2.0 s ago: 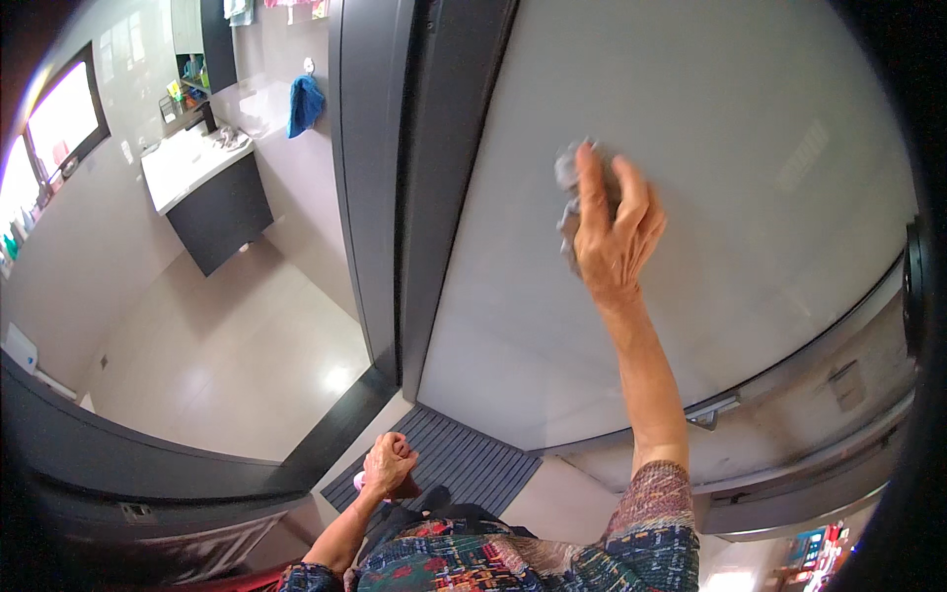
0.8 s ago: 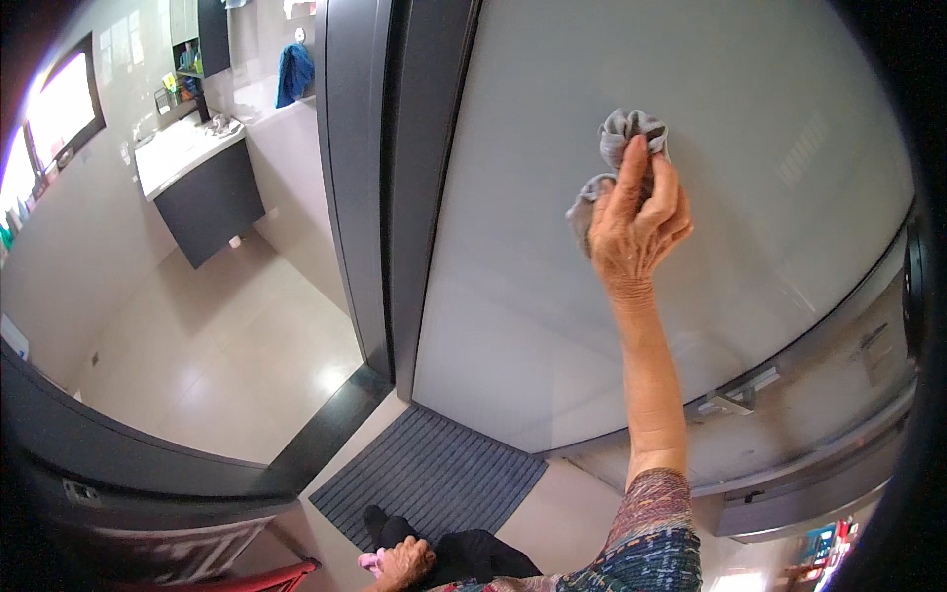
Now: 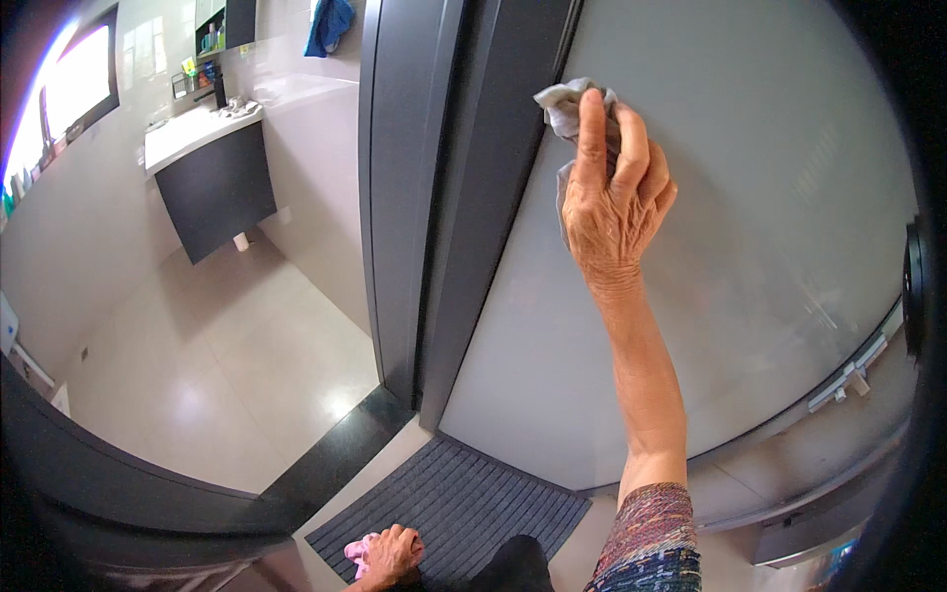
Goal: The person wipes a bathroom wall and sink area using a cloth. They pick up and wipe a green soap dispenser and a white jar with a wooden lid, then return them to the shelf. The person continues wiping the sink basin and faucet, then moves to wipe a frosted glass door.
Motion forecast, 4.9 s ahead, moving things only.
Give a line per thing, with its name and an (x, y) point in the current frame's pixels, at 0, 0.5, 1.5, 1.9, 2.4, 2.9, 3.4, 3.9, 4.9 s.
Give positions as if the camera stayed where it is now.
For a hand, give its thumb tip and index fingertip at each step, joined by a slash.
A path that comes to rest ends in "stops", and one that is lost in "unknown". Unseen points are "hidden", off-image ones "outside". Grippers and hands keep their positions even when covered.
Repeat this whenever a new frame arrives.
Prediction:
gray cloth: (573, 124) (440, 276) (586, 270) (792, 311) (815, 324) (805, 391) (709, 456) (714, 367) (657, 380)
pink cloth: (363, 552) (362, 518) (466, 404) (467, 407) (468, 405) (473, 406) (473, 409) (471, 409) (464, 404)
left hand: (421, 549)/(414, 539) (413, 504)/(407, 495) (518, 392)/(523, 351) (510, 388)/(514, 351) (506, 385)/(511, 347) (503, 384)/(512, 350) (504, 387)/(513, 347) (501, 385)/(509, 345) (508, 391)/(522, 348)
right hand: (595, 153)/(591, 101) (448, 312)/(423, 293) (592, 303)/(588, 281) (773, 313)/(811, 308) (791, 308)/(837, 328) (773, 378)/(808, 381) (696, 442)/(719, 457) (663, 382)/(703, 377) (658, 402)/(658, 397)

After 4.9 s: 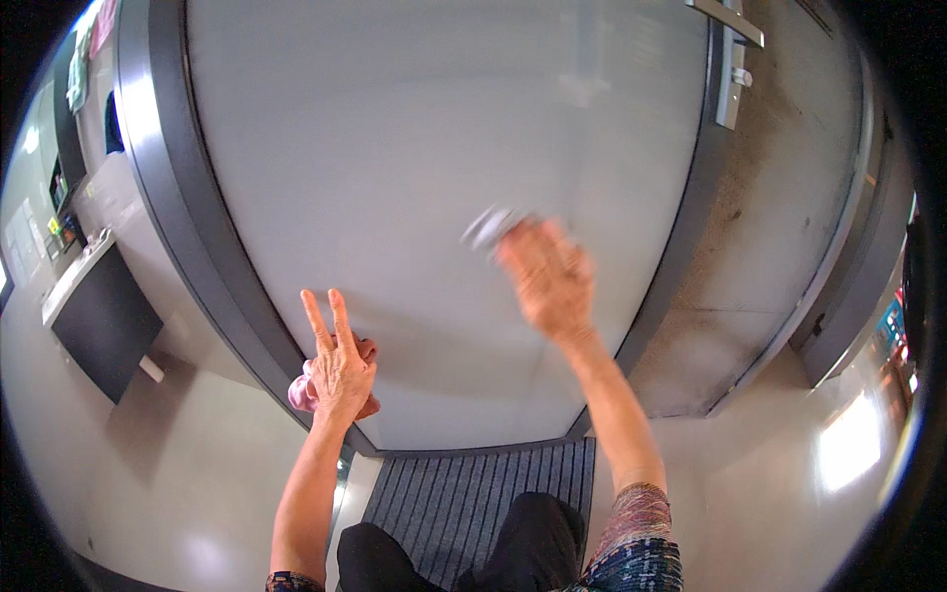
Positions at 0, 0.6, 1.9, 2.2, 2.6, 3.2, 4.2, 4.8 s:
gray cloth: (494, 231) (432, 272) (362, 374) (317, 267) (283, 248) (336, 396) (360, 394) (528, 329)
pink cloth: (314, 386) (313, 414) (362, 531) (361, 533) (365, 533) (374, 536) (374, 536) (428, 536)
left hand: (363, 355)/(330, 292) (355, 388)/(327, 334) (397, 503)/(389, 488) (397, 504)/(389, 490) (402, 505)/(394, 489) (416, 518)/(409, 499) (423, 531)/(414, 511) (449, 538)/(440, 518)
right hand: (525, 261)/(501, 244) (453, 310)/(422, 299) (392, 387)/(362, 384) (353, 294)/(317, 277) (309, 281)/(277, 266) (364, 407)/(338, 404) (383, 404)/(353, 402) (504, 349)/(515, 325)

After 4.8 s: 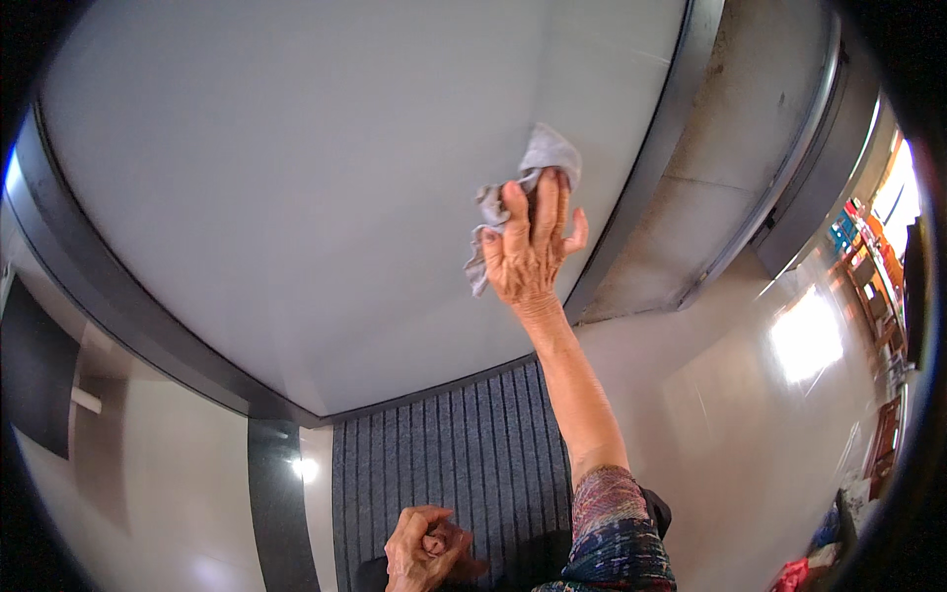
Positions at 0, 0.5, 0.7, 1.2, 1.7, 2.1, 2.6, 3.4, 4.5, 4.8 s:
gray cloth: (525, 185) (550, 276) (547, 297) (609, 225) (559, 318) (525, 342) (513, 272) (505, 354) (373, 387) (191, 300)
pink cloth: (441, 543) (445, 544) (450, 535) (445, 540) (438, 542) (436, 548) (439, 557) (453, 577) outside outside
left hand: (470, 537)/(448, 514) (467, 540)/(457, 514) (471, 532)/(461, 509) (468, 537)/(459, 511) (461, 539)/(453, 516) (460, 546)/(450, 521) (465, 555)/(456, 530) (462, 563)/(461, 542) outside/(515, 588) outside
right hand: (488, 226)/(504, 180) (526, 283)/(562, 266) (542, 295)/(573, 277) (581, 232)/(614, 220) (549, 313)/(573, 312) (536, 334)/(540, 332) (478, 298)/(512, 267) (498, 344)/(507, 341) (372, 406)/(358, 401) (204, 312)/(162, 317)

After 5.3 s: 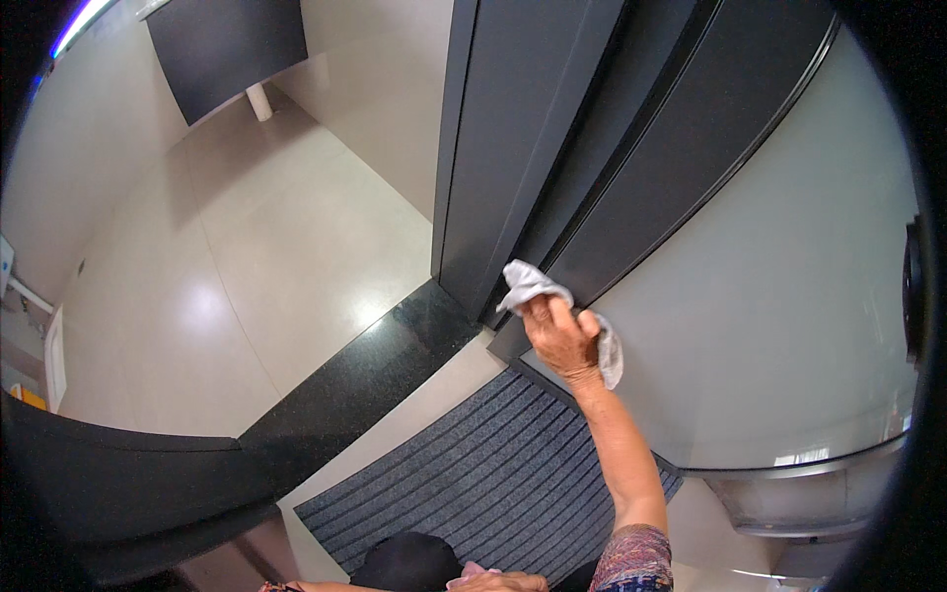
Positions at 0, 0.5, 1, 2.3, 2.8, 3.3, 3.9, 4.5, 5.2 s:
gray cloth: (550, 300) (584, 359) (698, 101) hidden hidden hidden hidden hidden hidden
pink cloth: (473, 571) (458, 573) (458, 572) outside outside hidden hidden hidden hidden
right hand: (538, 309)/(535, 293) (530, 369)/(529, 364) (658, 127)/(650, 84) unknown

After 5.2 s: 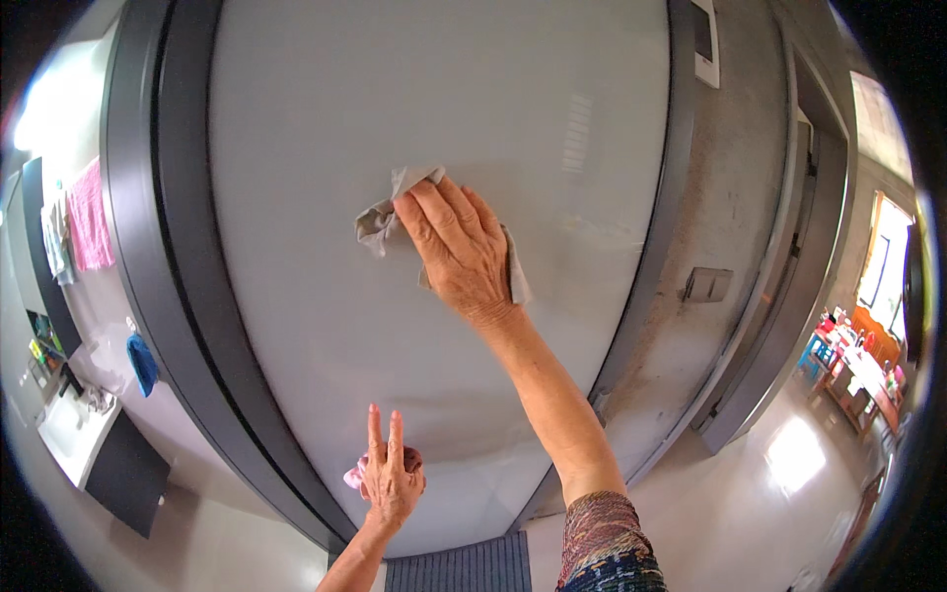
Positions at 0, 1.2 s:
gray cloth: (410, 204) (634, 247)
right hand: (431, 224)/(413, 184) (647, 239)/(651, 214)

